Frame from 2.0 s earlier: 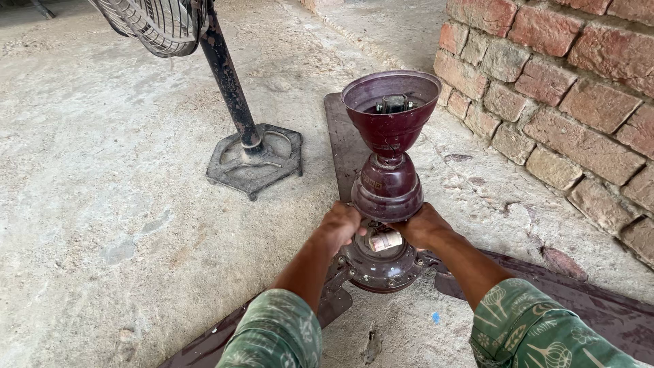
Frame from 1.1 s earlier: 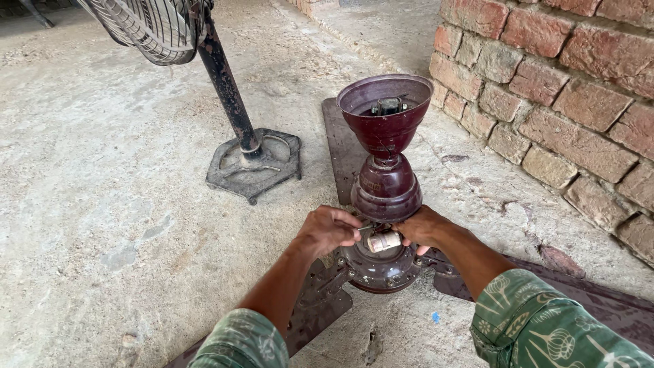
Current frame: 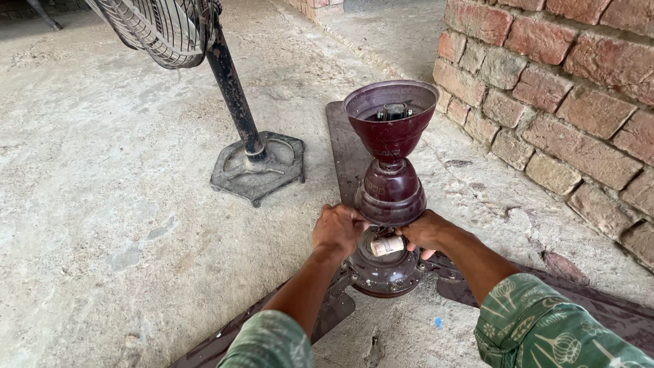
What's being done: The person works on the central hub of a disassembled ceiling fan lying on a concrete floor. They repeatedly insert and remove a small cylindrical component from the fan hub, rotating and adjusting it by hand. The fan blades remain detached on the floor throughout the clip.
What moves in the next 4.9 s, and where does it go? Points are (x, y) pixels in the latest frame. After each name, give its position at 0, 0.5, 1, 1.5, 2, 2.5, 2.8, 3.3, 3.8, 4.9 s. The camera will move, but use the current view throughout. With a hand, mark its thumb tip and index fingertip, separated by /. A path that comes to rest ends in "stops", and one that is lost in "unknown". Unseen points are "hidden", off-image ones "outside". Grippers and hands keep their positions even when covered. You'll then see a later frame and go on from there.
left hand: (359, 224)/(363, 225) (365, 235)/(353, 232) (344, 225)/(350, 230) (366, 227)/(351, 232) (365, 228)/(355, 222) (359, 221)/(356, 219) (365, 222)/(360, 224) (363, 232)/(358, 243) (363, 223)/(366, 232) (359, 222)/(359, 232)

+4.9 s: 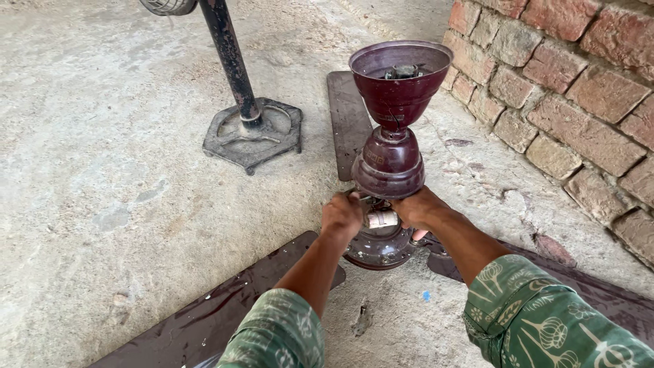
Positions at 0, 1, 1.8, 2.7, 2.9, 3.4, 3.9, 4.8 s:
left hand: (354, 194)/(353, 204) (356, 199)/(361, 207) (360, 191)/(360, 206) (361, 193)/(360, 200) (362, 199)/(358, 205) (361, 194)/(358, 198) (368, 200)/(367, 211) (364, 198)/(360, 203)

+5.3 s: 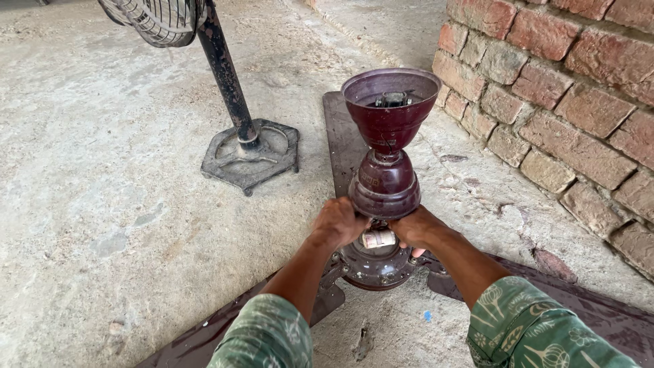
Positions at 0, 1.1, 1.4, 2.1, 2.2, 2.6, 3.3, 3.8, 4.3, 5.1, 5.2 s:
left hand: (365, 219)/(350, 222) (355, 223)/(353, 224) (359, 231)/(355, 236) (363, 237)/(355, 228) (366, 236)/(354, 232) (359, 242)/(359, 256) (358, 225)/(353, 228) (379, 242)/(359, 223) (369, 240)/(354, 227) (348, 241)/(356, 221) (361, 237)/(366, 207)

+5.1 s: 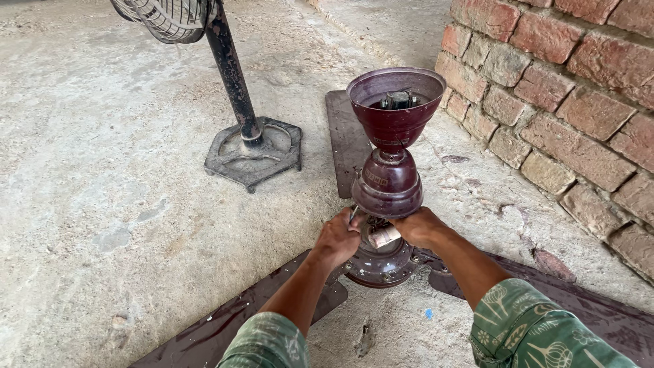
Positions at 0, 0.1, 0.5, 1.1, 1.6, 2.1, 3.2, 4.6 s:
left hand: (349, 239)/(358, 219) (362, 235)/(367, 206) (363, 231)/(360, 222) (358, 239)/(362, 216) (373, 245)/(363, 237) (368, 243)/(361, 235) (360, 243)/(355, 230) (342, 215)/(338, 213)
right hand: (388, 214)/(386, 219) (389, 217)/(388, 229) (388, 217)/(393, 218) (398, 225)/(394, 227) (399, 230)/(394, 207) (402, 223)/(402, 213) (399, 240)/(415, 244) (422, 185)/(402, 196)

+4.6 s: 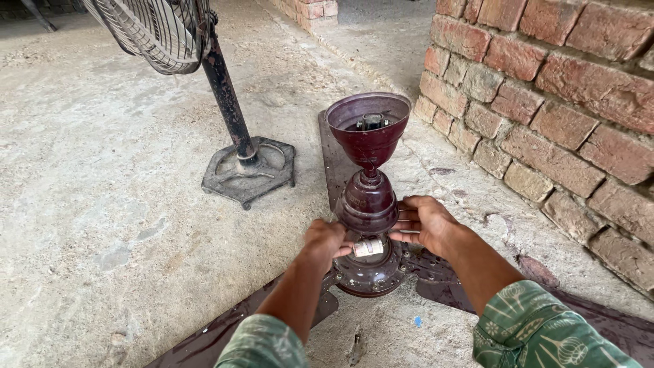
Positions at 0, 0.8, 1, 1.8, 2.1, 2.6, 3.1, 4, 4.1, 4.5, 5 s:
maroon ceiling fan with cup-shaped canopies: (368, 202) (374, 197) (373, 198) (384, 201) (386, 199) (391, 201) (394, 198) (392, 199) (394, 200) (383, 201) (386, 205)
small white cylindrical capacitor: (368, 247) (370, 251) (370, 251) (370, 251) (370, 251) (370, 251) (376, 248) (381, 253) stops
small screwdriver with green handle: hidden (320, 190) (314, 195) (328, 192) (343, 185) (346, 182) (353, 179) (355, 162) (353, 166) (348, 154) (347, 138)
left hand: (337, 230)/(334, 228) (340, 195)/(333, 197) (331, 203)/(327, 202) (341, 211)/(339, 206) (367, 222)/(355, 192) (374, 227)/(348, 183) (380, 222)/(355, 186) (385, 175)/(371, 164) (388, 177)/(371, 168) (374, 162)/(353, 147) (398, 159)/(355, 131)
right hand: (412, 199)/(394, 210) (413, 199)/(398, 206) (405, 235)/(394, 222) (382, 233)/(383, 226) (383, 231)/(379, 224) (380, 234)/(381, 217) (384, 221)/(393, 205) (388, 226)/(389, 218) (388, 225)/(387, 220) (358, 218)/(361, 204) (357, 203)/(362, 189)

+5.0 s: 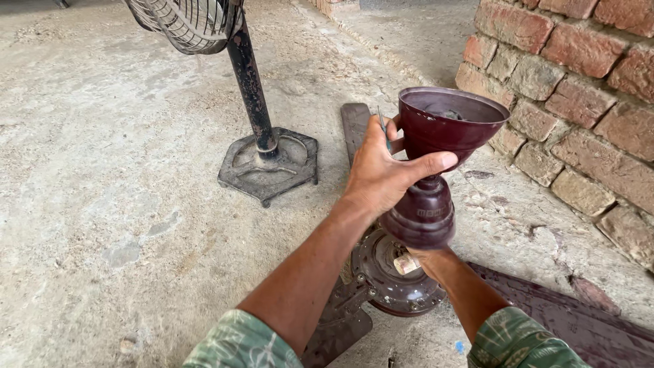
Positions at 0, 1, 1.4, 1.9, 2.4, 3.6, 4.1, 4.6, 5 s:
maroon ceiling fan with cup-shaped canopies: (420, 211) (435, 212) (435, 213) (437, 218) (439, 223) (431, 220) (440, 224) (442, 223) (451, 227)
small screwdriver with green handle: (384, 133) (391, 171) (384, 190) (388, 200) (394, 193) (380, 227) (388, 229) (384, 231) (398, 211)
left hand: (449, 162)/(390, 125) (405, 181)/(399, 184) (400, 178)/(407, 191) (398, 180)/(392, 200) (410, 186)/(411, 204) (366, 232)/(367, 236) (375, 230)/(385, 232) (375, 225)/(386, 229) (382, 213)/(404, 208)
right hand: (384, 205)/(389, 189) (400, 206)/(403, 191) (401, 228)/(402, 215) (406, 227)/(409, 214) (406, 221)/(408, 207) (407, 234)/(410, 224) (419, 237)/(424, 230) (414, 236)/(418, 230) (423, 245)/(426, 239)

